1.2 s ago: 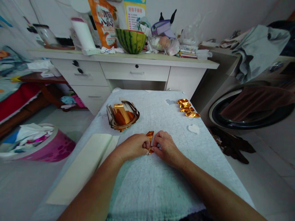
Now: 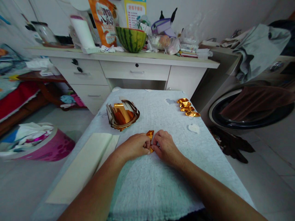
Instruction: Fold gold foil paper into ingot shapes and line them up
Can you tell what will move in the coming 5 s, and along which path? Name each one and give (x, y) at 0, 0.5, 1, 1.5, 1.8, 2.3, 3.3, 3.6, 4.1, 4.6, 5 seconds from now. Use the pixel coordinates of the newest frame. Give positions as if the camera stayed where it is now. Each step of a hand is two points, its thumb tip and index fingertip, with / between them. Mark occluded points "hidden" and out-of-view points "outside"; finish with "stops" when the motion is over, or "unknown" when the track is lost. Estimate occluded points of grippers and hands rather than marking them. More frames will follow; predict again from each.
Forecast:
gold foil paper being folded: (151, 140) (151, 140) (151, 140) (151, 141) (151, 141) (151, 142) (156, 145) (155, 145) (156, 143) (160, 138) (157, 140)
left hand: (148, 151)/(147, 150) (149, 151)/(147, 151) (148, 151)/(147, 150) (149, 151)/(148, 150) (147, 150)/(148, 151) (146, 151)/(146, 149) (148, 149)/(149, 142) (148, 149)/(149, 147) (148, 148)/(151, 145) (153, 135)/(154, 134) (149, 133)/(154, 133)
right hand: (154, 146)/(154, 146) (154, 147)/(153, 145) (152, 149)/(153, 147) (155, 148)/(156, 141) (159, 146)/(160, 138) (165, 141)/(160, 133) (162, 137)/(160, 139) (163, 140)/(160, 138) (165, 140)/(163, 140) (165, 137)/(167, 131) (163, 139)/(163, 136)

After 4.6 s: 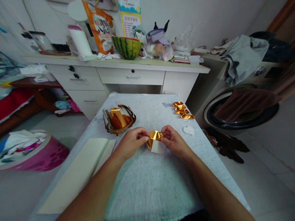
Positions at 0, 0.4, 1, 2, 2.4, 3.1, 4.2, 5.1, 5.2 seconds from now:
left hand: (148, 138)/(149, 137) (145, 136)/(149, 137) (146, 137)/(149, 137) (149, 141)/(151, 142) (148, 143)/(151, 145) (147, 147)/(150, 148) (154, 147)/(151, 149) stops
right hand: (160, 139)/(162, 134) (159, 142)/(159, 139) (160, 140)/(158, 138) (160, 142)/(152, 140) (161, 143)/(158, 145) (162, 154)/(158, 150) (161, 146)/(159, 146) (164, 145)/(159, 145) (165, 143)/(159, 145)

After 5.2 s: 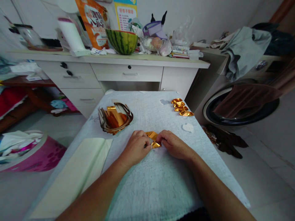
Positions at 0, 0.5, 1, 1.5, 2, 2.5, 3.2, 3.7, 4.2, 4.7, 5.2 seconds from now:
left hand: (151, 145)/(150, 149) (151, 145)/(150, 149) (151, 146)/(150, 149) (151, 146)/(150, 149) (151, 146)/(150, 149) (150, 146)/(150, 144) (148, 146)/(150, 146) (148, 145)/(149, 144) (147, 144)/(149, 143) (147, 141)/(150, 142) (140, 146)/(150, 141)
right hand: (164, 141)/(158, 143) (161, 144)/(158, 144) (160, 145)/(157, 144) (159, 145)/(157, 144) (157, 145)/(156, 144) (154, 146)/(156, 143) (161, 146)/(156, 142) (158, 149)/(157, 144) (155, 147)/(154, 144) stops

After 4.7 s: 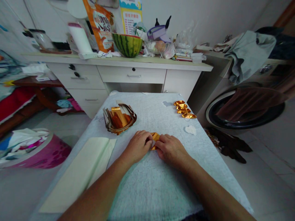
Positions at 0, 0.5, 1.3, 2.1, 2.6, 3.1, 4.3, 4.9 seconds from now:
left hand: (150, 142)/(152, 143) (143, 146)/(153, 142) (144, 143)/(150, 139) (148, 143)/(151, 145) (149, 141)/(149, 144) (148, 140)/(147, 143) (147, 140)/(147, 141) (144, 141)/(148, 143)
right hand: (158, 149)/(156, 147) (159, 148)/(157, 147) (165, 144)/(160, 145) (162, 144)/(160, 145) (163, 142)/(163, 144) (161, 139)/(164, 143) (162, 138)/(165, 141) (162, 140)/(159, 142)

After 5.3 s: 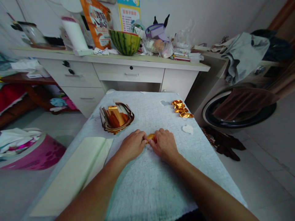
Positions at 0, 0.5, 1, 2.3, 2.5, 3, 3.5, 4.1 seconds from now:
right hand: (149, 139)/(155, 139) (151, 140)/(156, 138) (159, 140)/(161, 134) (151, 145)/(147, 144) (152, 145)/(146, 143) (151, 149)/(145, 144) (167, 146)/(155, 146) (174, 144)/(164, 147)

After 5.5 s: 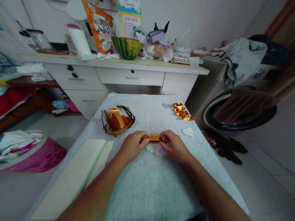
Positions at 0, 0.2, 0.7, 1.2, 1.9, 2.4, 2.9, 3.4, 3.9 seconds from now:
right hand: (162, 143)/(160, 138) (161, 143)/(160, 139) (162, 138)/(163, 140) (162, 143)/(161, 137) (164, 140)/(166, 139) (168, 142)/(165, 139) stops

